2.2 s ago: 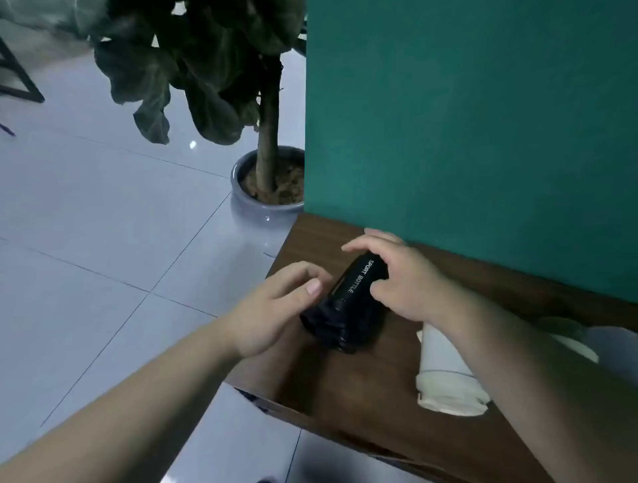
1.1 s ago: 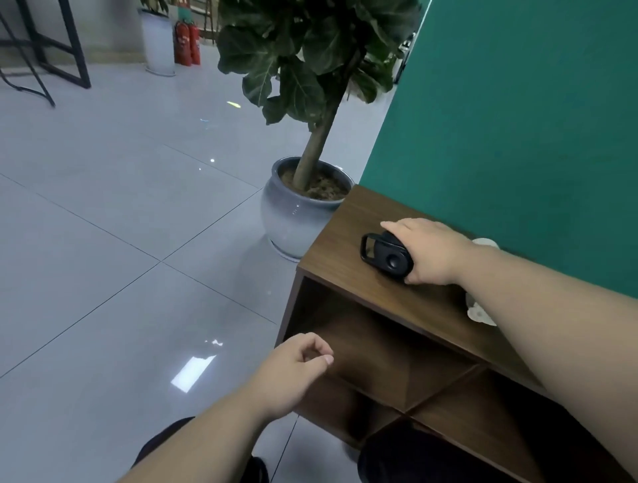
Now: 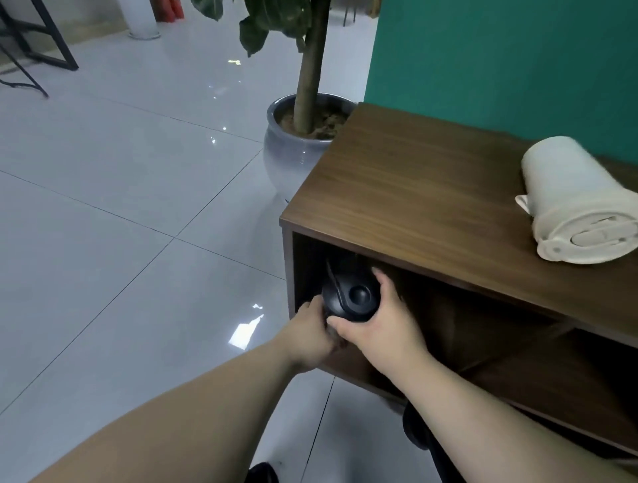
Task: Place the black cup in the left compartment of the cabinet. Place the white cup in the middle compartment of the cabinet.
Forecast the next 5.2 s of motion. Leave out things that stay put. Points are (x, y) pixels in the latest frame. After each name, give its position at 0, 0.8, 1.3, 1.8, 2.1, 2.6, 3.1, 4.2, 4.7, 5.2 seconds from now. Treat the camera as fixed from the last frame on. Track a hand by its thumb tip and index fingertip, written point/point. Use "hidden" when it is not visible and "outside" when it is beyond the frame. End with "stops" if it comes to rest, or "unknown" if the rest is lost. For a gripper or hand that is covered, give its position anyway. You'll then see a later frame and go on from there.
white lidded cup with strap: (576, 201) (576, 201) (576, 201) (576, 201) (576, 201) (576, 201) (576, 201) (578, 190) (517, 233) (481, 365)
left hand: (343, 337)/(338, 311) (345, 321)/(328, 286) (341, 325)/(320, 282) (328, 316)/(323, 276) (325, 320)/(323, 279) (328, 321)/(324, 277) (330, 337)/(322, 300) (415, 371)/(417, 358) (389, 335)/(393, 322) (421, 424)/(403, 325)
right hand: (325, 326)/(367, 267) (347, 314)/(358, 261) (337, 306)/(351, 264) (331, 313)/(365, 267) (338, 316)/(371, 271) (336, 312)/(372, 271) (359, 335)/(393, 285) (521, 208)/outside (547, 277)/outside (530, 423)/(562, 310)

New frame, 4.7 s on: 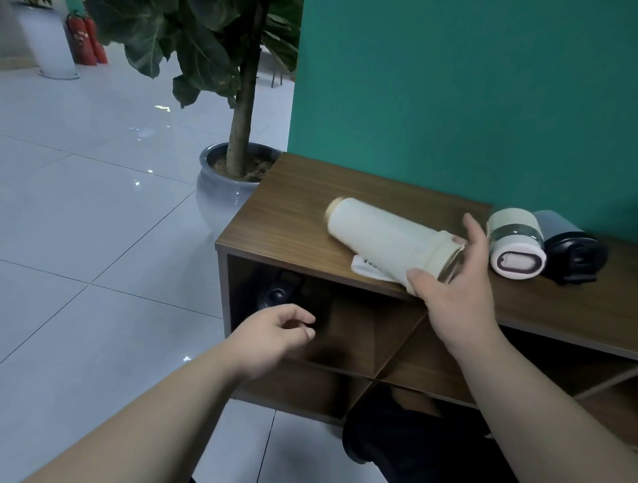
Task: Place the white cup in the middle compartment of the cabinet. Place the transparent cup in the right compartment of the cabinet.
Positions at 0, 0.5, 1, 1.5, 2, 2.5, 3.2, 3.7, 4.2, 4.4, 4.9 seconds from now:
white lidded cup with strap: (394, 244) (384, 347) (348, 338) (355, 323) stops
left hand: (313, 335)/(316, 324) (344, 409)/(327, 331) (349, 389)/(340, 346) (359, 357)/(360, 342) (352, 358)/(343, 335) (346, 354)/(329, 333) (346, 357)/(330, 335) (346, 364)/(328, 325) (376, 373)/(361, 358) (408, 384)/(408, 374) (431, 384)/(435, 381)
right hand: (409, 270)/(461, 215) (406, 371)/(417, 289) (343, 363)/(358, 297) (342, 337)/(362, 300) (342, 340)/(366, 300) (339, 342)/(367, 310) (337, 341)/(370, 311) (334, 352)/(382, 308) (415, 378)/(406, 369) (490, 377)/(485, 369) (486, 238)/(544, 257)

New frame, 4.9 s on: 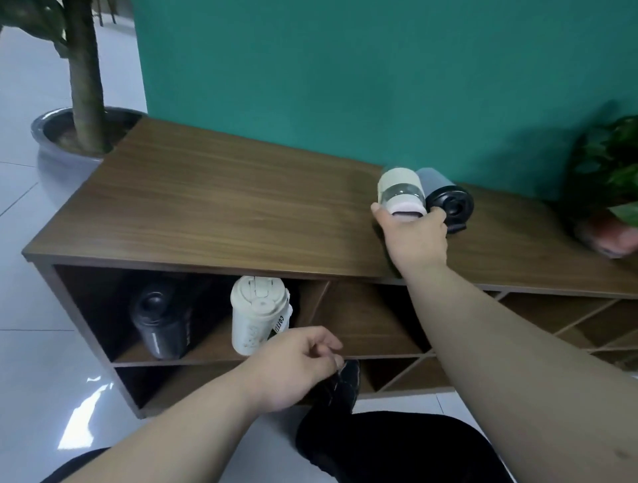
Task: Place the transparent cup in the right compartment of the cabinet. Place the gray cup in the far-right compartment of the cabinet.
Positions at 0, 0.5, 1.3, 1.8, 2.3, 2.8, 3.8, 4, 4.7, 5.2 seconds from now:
transparent cup with pink lid and cream sleeve: (402, 194) (397, 252) (357, 327) (350, 323) (352, 324) (354, 322) (360, 315) stops
gray shaker cup with black lid: (446, 197) (446, 197) (446, 197) (446, 197) (446, 197) (446, 197) (446, 197) (446, 197) (446, 197) (438, 209)
left hand: (337, 358)/(341, 354) (355, 363)/(356, 360) (359, 360)/(352, 334) (348, 349)/(344, 331) (341, 352)/(329, 327) (340, 352)/(334, 332) (338, 367)/(333, 326) (346, 376)/(331, 339) (381, 330)/(385, 330) (373, 338)/(382, 337)
right hand: (375, 201)/(426, 213) (438, 271)/(443, 243) (365, 335)/(366, 299) (358, 322)/(356, 311) (353, 329)/(361, 302) (352, 327)/(362, 302) (373, 341)/(386, 293) (402, 346)/(399, 308) (436, 206)/(498, 205) (441, 209)/(484, 212)

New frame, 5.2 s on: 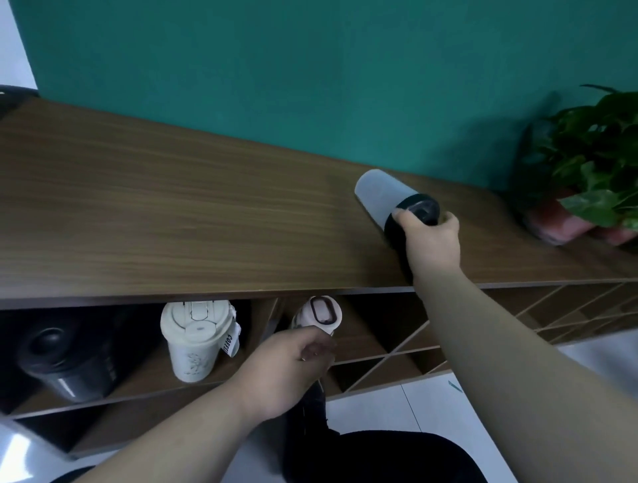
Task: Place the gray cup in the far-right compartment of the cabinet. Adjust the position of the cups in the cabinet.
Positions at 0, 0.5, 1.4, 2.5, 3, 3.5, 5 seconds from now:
gray shaker cup with black lid: (395, 205) (438, 356) (362, 331) (364, 328) (368, 327) stops
left hand: (330, 354)/(339, 354) (401, 422)/(366, 338) (360, 355)/(359, 328) (359, 356)/(340, 322) (386, 365)/(340, 318) (384, 353)/(341, 311) (326, 387)/(278, 346)
right hand: (398, 207)/(442, 208) (486, 390)/(474, 307) (364, 346)/(374, 303) (369, 342)/(374, 302) (381, 361)/(404, 311) (376, 336)/(394, 297) (333, 343)/(360, 297)

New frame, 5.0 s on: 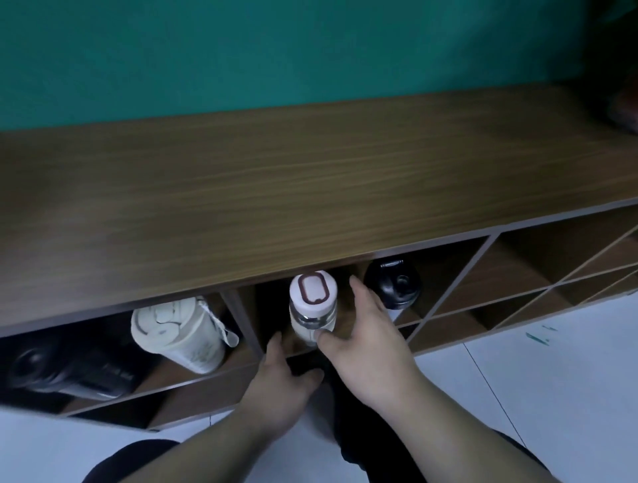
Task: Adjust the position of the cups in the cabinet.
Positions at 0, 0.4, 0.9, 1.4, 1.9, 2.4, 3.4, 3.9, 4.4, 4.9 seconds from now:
left hand: (328, 372)/(282, 329) (324, 337)/(280, 299) (316, 330)/(299, 299) (315, 331)/(295, 305) (244, 402)/(256, 389) (190, 371)/(146, 331) (189, 368)/(185, 329) (139, 421)/(151, 422) (85, 409)/(61, 396) (87, 388)/(75, 383)
right hand: (315, 328)/(351, 267) (293, 318)/(324, 277) (296, 312)/(310, 281) (293, 318)/(324, 275) (203, 393)/(202, 358) (146, 361)/(183, 306) (147, 355)/(181, 302) (70, 441)/(74, 362) (23, 410)/(102, 320) (25, 391)/(92, 320)

